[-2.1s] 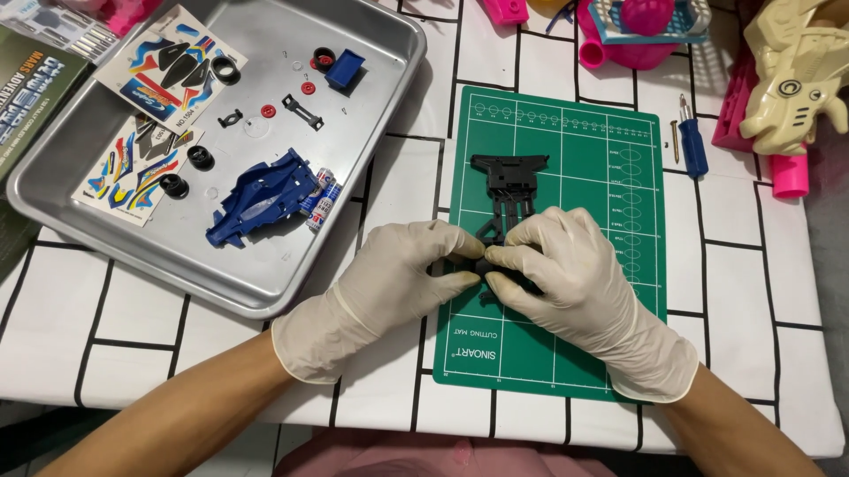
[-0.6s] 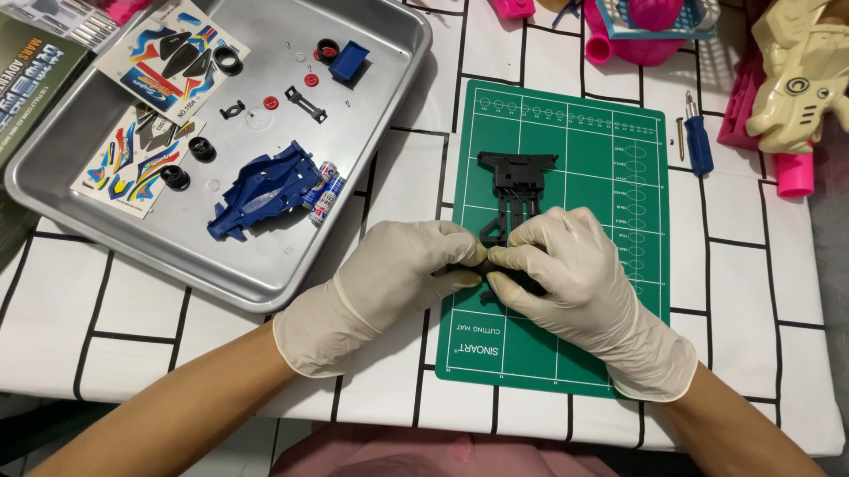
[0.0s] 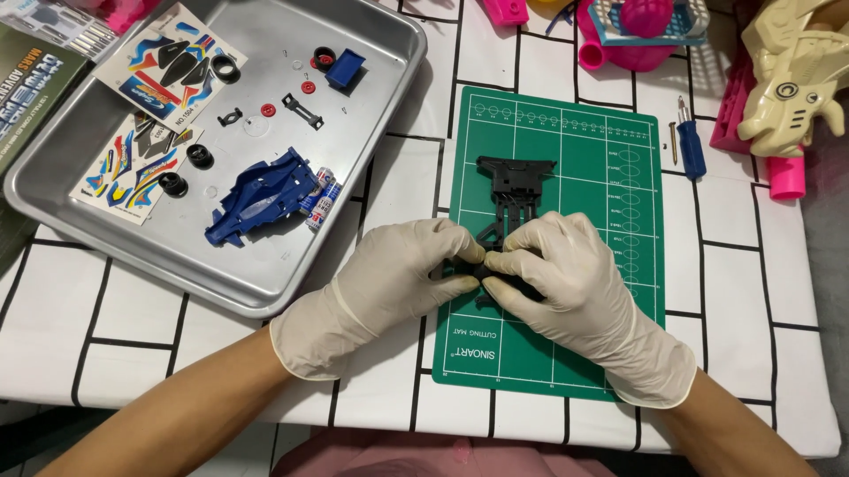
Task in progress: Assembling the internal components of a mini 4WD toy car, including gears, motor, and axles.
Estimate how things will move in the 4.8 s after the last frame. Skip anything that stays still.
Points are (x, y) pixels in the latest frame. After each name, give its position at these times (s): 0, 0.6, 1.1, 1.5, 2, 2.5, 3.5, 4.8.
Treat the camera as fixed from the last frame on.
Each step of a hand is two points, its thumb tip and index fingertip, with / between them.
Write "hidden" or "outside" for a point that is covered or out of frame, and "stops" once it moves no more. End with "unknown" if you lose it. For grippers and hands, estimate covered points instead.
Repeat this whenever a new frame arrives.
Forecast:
black toy car chassis with motor and rear wheels: (513, 225) (509, 222) (515, 217) (511, 213) (504, 211) (500, 217) stops
left hand: (470, 285)/(474, 259) (480, 277)/(481, 244) (485, 278)/(496, 236) (485, 263)/(498, 236) (496, 267)/(479, 237) (494, 270)/(496, 246) (495, 267)/(498, 258) (496, 266)/(500, 255)
right hand: (485, 270)/(491, 258) (491, 266)/(497, 245) (498, 263)/(510, 242) (501, 266)/(511, 245) (509, 274)/(518, 253) (517, 271)/(520, 258) (516, 263)/(526, 273) (518, 257)/(527, 273)

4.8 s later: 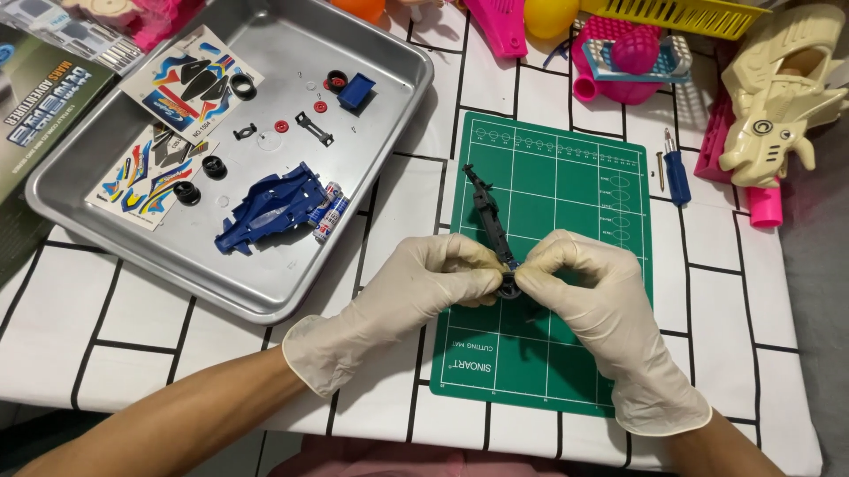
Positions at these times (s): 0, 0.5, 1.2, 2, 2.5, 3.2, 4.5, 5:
black toy car chassis with motor and rear wheels: (496, 238) (492, 238) (494, 237) (503, 231) (512, 238) (515, 240) (518, 200) (519, 203)
left hand: (496, 281)/(500, 271) (501, 291)/(490, 266) (499, 289)/(492, 264) (492, 278)/(477, 258) (484, 277)/(507, 252) (492, 294)/(491, 265) (489, 267)/(484, 227) (490, 268)/(485, 228)
right hand: (517, 273)/(525, 288) (513, 288)/(515, 276) (520, 289)/(519, 274) (512, 279)/(515, 269) (525, 285)/(507, 264) (597, 234)/(577, 241) (603, 229)/(567, 236) (588, 235)/(571, 244)

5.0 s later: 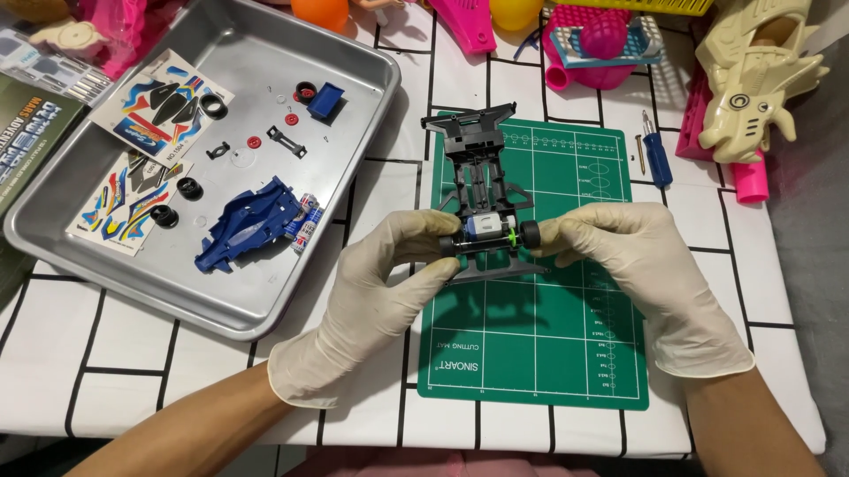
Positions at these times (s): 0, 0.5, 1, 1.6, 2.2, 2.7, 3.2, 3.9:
black toy car chassis with motor and rear wheels: (483, 199) (491, 202) (491, 202) (495, 204) (499, 211) (501, 212) (494, 214) (490, 226)
left hand: (455, 266)/(448, 226) (459, 271)/(455, 234) (460, 271)/(454, 234) (465, 275)/(460, 238) (469, 280)/(463, 241) (468, 281)/(461, 245) (469, 285)/(455, 247) (465, 286)/(457, 255)
right hand: (558, 225)/(542, 235) (557, 240)/(550, 229) (551, 254)/(566, 244) (542, 247)/(548, 239) (526, 275)/(548, 257) (528, 275)/(550, 261) (516, 281)/(538, 268) (517, 288)/(532, 280)

